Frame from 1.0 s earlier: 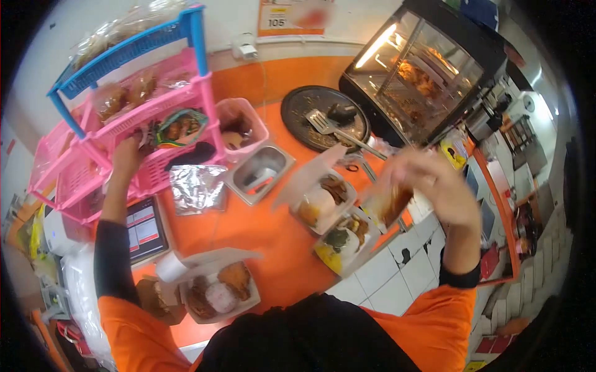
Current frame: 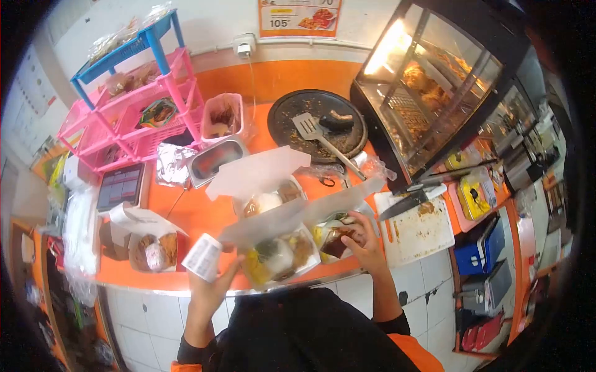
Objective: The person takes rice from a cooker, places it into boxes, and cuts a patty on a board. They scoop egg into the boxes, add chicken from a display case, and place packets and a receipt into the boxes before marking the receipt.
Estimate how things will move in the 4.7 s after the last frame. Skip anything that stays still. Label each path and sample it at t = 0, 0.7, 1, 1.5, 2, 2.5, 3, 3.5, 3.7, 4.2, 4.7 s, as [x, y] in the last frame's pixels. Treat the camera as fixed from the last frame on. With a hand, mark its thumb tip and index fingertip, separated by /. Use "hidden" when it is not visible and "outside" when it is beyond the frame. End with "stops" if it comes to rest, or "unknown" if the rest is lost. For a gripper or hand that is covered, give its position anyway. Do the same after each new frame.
long white paper receipt: [202, 258] [218, 265] [129, 267] [108, 245] [72, 260] [90, 238] [110, 230] [118, 219] [117, 214] [115, 217] [124, 205]
black pen: hidden hidden hidden hidden [105, 244] [195, 248] [231, 231] [218, 255] [220, 253] [228, 250] [219, 264]
brown sauce packet: [336, 243] [299, 251] stops
left hand: [238, 259]/[228, 246] [234, 274]/[223, 277] [139, 272]/[144, 263] [114, 246]/[111, 240] [82, 251]/[81, 248] [72, 216]/[93, 201] [96, 214]/[114, 209] [101, 213]/[138, 206] [102, 206]/[135, 197] [101, 199]/[116, 190] [121, 208]/[143, 185]
right hand: [342, 240]/[345, 221] [356, 232]/[356, 225] [352, 158]/[353, 148] [132, 173]/[132, 168] [111, 208]/[97, 191] [123, 269]/[132, 256] [184, 233]/[184, 246] [124, 247]/[129, 254] [130, 238]/[133, 245] [143, 249]/[142, 245] [160, 240]/[159, 234]

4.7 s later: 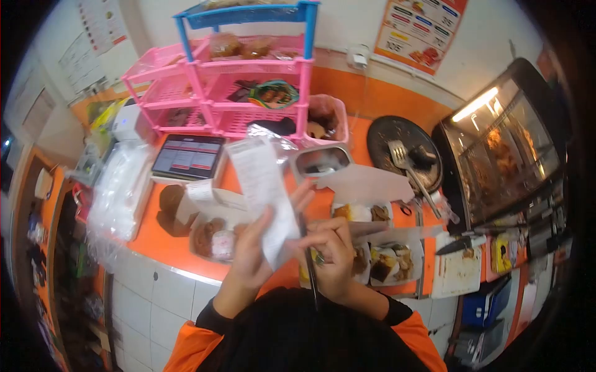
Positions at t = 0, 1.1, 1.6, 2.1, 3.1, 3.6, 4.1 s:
long white paper receipt: [265, 197] [297, 220] [288, 221] [280, 226] [246, 240] [230, 248] [230, 248]
black pen: [311, 270] [338, 269] [340, 273] [337, 290] [260, 229] stops
white meal box with rice, egg and greens: [354, 262] [354, 262] [354, 262] [354, 262] [354, 262] [302, 283] [274, 293]
left hand: [264, 201]/[289, 178] [280, 199]/[329, 209] [268, 198]/[314, 197] [261, 203]/[304, 202] [249, 241]/[244, 224] [296, 239]/[290, 236] [264, 224]/[267, 227]
right hand: [296, 245]/[302, 240] [304, 257]/[307, 243] [305, 265]/[309, 253] [301, 284]/[302, 276] [271, 261]/[271, 248] [357, 233]/[367, 221] [334, 228]/[336, 217]

